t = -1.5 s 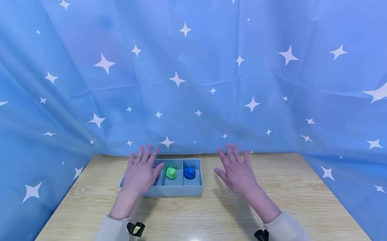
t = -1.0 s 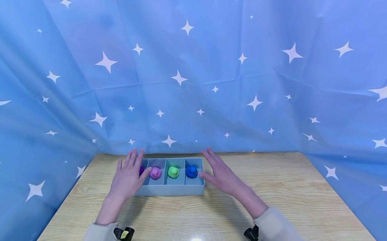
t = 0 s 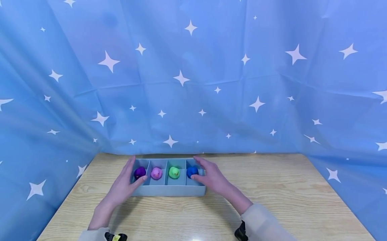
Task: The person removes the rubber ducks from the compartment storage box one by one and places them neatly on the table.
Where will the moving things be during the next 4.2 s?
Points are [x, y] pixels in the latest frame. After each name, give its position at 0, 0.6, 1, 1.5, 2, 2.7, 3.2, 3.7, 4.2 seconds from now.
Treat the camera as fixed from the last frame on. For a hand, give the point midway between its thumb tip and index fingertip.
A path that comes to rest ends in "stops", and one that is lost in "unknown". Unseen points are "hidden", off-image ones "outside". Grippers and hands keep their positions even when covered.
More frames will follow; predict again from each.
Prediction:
right hand: [197, 166] [196, 168] [196, 168] [197, 169] [196, 171] [195, 174] [197, 178] [196, 179] [195, 174]

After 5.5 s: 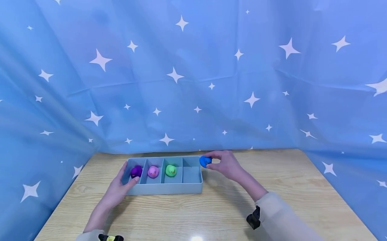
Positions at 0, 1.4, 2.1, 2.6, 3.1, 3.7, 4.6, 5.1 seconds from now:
blue rubber duck: [205, 161] [216, 174] stops
right hand: [210, 162] [221, 174] [220, 176] [219, 171] [209, 164] [194, 162] [182, 168] [181, 168]

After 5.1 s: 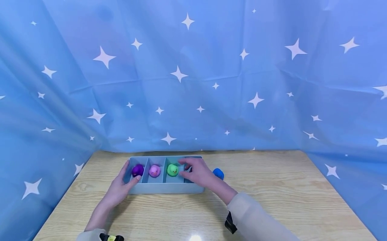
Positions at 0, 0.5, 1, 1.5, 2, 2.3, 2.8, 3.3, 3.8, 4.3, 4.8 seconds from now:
right hand: [183, 168] [183, 166] [178, 165] [177, 164] [175, 163] [176, 165] [175, 169] [175, 171] [174, 172] stops

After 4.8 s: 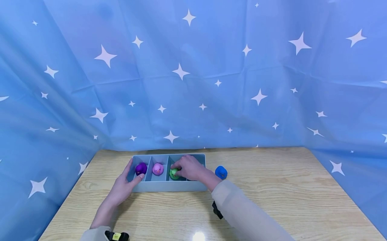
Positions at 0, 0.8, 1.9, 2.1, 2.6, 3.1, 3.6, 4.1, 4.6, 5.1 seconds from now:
green rubber duck: [175, 174] [174, 167] [208, 160] [215, 159] [225, 162] [233, 166] [236, 170] stops
right hand: [177, 172] [177, 167] [212, 160] [220, 160] [230, 162] [238, 166] [242, 170] [244, 172] stops

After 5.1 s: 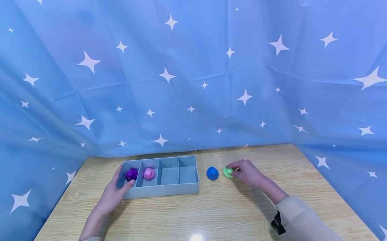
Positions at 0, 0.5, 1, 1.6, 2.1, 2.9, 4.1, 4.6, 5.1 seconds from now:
right hand: [234, 172] [233, 172] [230, 165] [220, 162] [207, 161] [197, 161] [192, 166] [191, 166] [188, 166]

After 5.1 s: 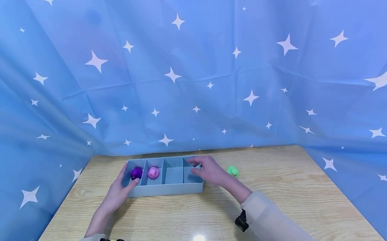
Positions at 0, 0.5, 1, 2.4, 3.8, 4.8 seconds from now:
right hand: [193, 166] [189, 166] [182, 166] [159, 166] [152, 172] [152, 176]

